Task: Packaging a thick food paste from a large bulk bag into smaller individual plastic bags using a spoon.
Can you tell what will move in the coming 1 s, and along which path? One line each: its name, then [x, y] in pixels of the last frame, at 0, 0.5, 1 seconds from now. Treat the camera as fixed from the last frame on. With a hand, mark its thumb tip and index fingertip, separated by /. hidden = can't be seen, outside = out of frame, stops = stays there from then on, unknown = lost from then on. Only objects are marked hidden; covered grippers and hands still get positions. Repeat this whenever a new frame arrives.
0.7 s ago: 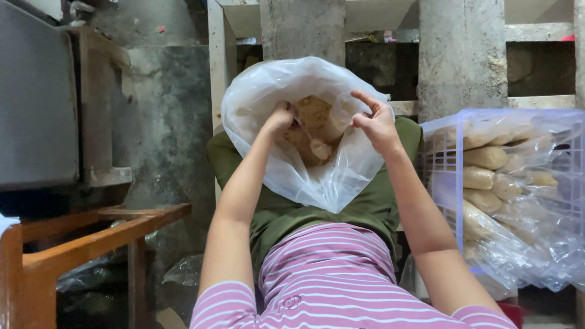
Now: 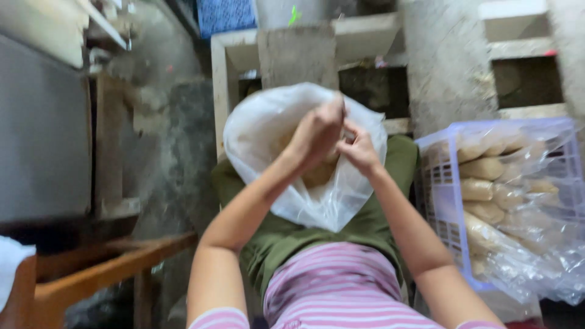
left hand: [342, 110]/[337, 103] [292, 131]/[295, 134] [306, 134]/[308, 125]
right hand: [338, 143]/[334, 118] [344, 148]/[340, 120] [349, 149]/[343, 119]

